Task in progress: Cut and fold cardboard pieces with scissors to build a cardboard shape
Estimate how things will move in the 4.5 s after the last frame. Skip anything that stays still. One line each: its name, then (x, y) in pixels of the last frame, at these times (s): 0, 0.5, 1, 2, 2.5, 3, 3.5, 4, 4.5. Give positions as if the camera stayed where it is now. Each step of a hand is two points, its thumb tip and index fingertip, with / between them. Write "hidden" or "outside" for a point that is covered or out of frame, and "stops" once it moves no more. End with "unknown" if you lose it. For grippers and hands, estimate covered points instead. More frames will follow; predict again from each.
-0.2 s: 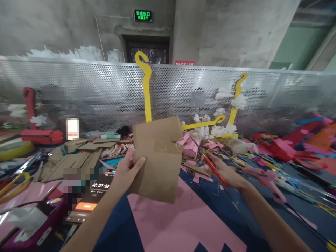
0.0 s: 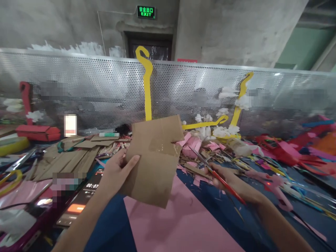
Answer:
large taped brown cardboard sheet: (151, 173) (152, 176) (153, 181) (168, 178) (189, 168) (185, 156) (160, 144) (162, 144) (144, 133)
scissors with red and yellow handles: (211, 170) (206, 180) (206, 184) (209, 176) (214, 168) (218, 161) (210, 166) (201, 167) (191, 175)
left hand: (139, 158)/(137, 155) (142, 160)/(140, 154) (145, 163)/(143, 158) (145, 165)/(148, 160) (164, 189)/(167, 182) (172, 192)/(176, 185) (154, 165)/(154, 167) (161, 158)/(161, 158) (148, 145)/(145, 147)
right hand: (209, 182)/(206, 173) (204, 191)/(198, 177) (201, 194)/(201, 190) (204, 183)/(204, 185) unknown

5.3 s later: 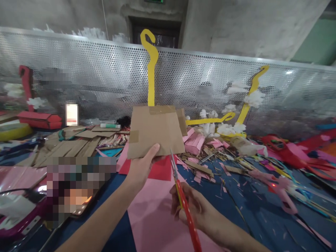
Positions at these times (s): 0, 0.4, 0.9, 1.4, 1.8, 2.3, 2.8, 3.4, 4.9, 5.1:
large taped brown cardboard sheet: (156, 132) (162, 135) (161, 135) (162, 136) (162, 136) (162, 137) (171, 144) (171, 144) (162, 136) (159, 136)
scissors with red and yellow handles: (178, 186) (183, 184) (182, 183) (183, 182) (182, 181) (180, 183) (185, 178) (186, 178) (180, 181) (178, 183)
left hand: (159, 146)/(153, 138) (164, 150)/(160, 143) (162, 149)/(158, 141) (164, 150)/(161, 144) (164, 150)/(162, 147) (164, 151)/(163, 149) unknown
right hand: (179, 219)/(176, 199) (182, 208)/(179, 194) (180, 207)/(177, 194) (181, 205)/(177, 193) (180, 203)/(178, 195) (181, 202)/(176, 195) (185, 193)/(179, 188) (186, 192)/(180, 187) (179, 204)/(176, 192) (177, 205)/(174, 195)

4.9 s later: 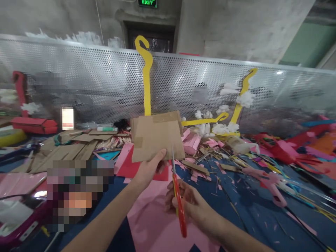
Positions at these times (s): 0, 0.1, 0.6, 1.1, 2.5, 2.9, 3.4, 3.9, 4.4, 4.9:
large taped brown cardboard sheet: (158, 138) (155, 138) (156, 140) (156, 140) hidden (167, 147) stops
scissors with red and yellow handles: (176, 181) (174, 182) (174, 189) (176, 188) (186, 184) (184, 180) stops
right hand: (175, 202)/(173, 191) (173, 203)/(171, 194) (174, 206)/(170, 199) (173, 203)/(169, 199) (186, 198)/(175, 190) (182, 190)/(174, 187) (184, 193)/(173, 188) (181, 193)/(173, 193) (179, 191)/(174, 189) (184, 190)/(173, 186)

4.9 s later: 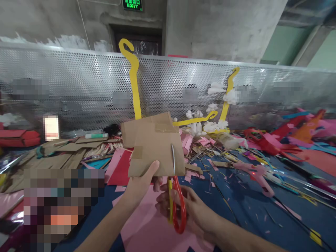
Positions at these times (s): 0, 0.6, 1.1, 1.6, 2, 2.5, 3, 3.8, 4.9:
large taped brown cardboard sheet: (157, 150) (157, 149) (132, 133) (135, 134) (148, 147) (149, 148) (149, 147) stops
scissors with red and yellow handles: (175, 183) (174, 182) (176, 190) (183, 180) (188, 173) (185, 177) (185, 176) (182, 175) (182, 176)
left hand: (159, 161)/(159, 176) (157, 161)/(159, 176) (132, 145)/(128, 142) (124, 141)/(122, 138) (130, 144)/(133, 142) (133, 145)/(136, 142) (132, 146)/(135, 143) (130, 145)/(133, 141) (130, 145)/(133, 142)
right hand: (175, 192)/(166, 189) (174, 193)/(168, 196) (191, 214)/(175, 208) unknown

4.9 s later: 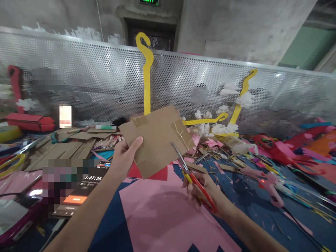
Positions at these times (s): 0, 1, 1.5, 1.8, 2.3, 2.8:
large taped brown cardboard sheet: (156, 142) (155, 139) (154, 138) (156, 137) (163, 143) (167, 152)
right hand: (185, 185)/(186, 189) (201, 180)/(182, 188) (204, 171)/(187, 191) (202, 171)/(187, 191) (196, 168)/(184, 184) (190, 172)/(183, 172)

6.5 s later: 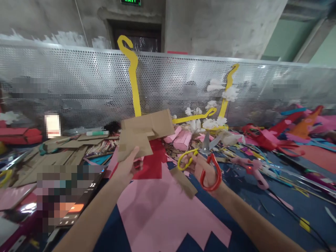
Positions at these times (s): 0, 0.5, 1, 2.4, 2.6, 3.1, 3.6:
large taped brown cardboard sheet: (134, 143) (162, 151) (159, 147) stops
scissors with red and yellow handles: (204, 157) (206, 149) hidden (193, 157) (193, 157) (189, 166) (179, 172)
small rectangular cardboard piece: (184, 182) (184, 182) (189, 185) (157, 163) (155, 165) (142, 152) (145, 156)
left hand: (141, 147)/(140, 150) (161, 161)/(159, 168) (178, 186)/(185, 187) (157, 162)/(157, 153) (153, 162)/(157, 151) (148, 154)/(149, 160) (160, 165)/(158, 158)
right hand: (191, 156)/(189, 159) (197, 150)/(199, 150) unknown

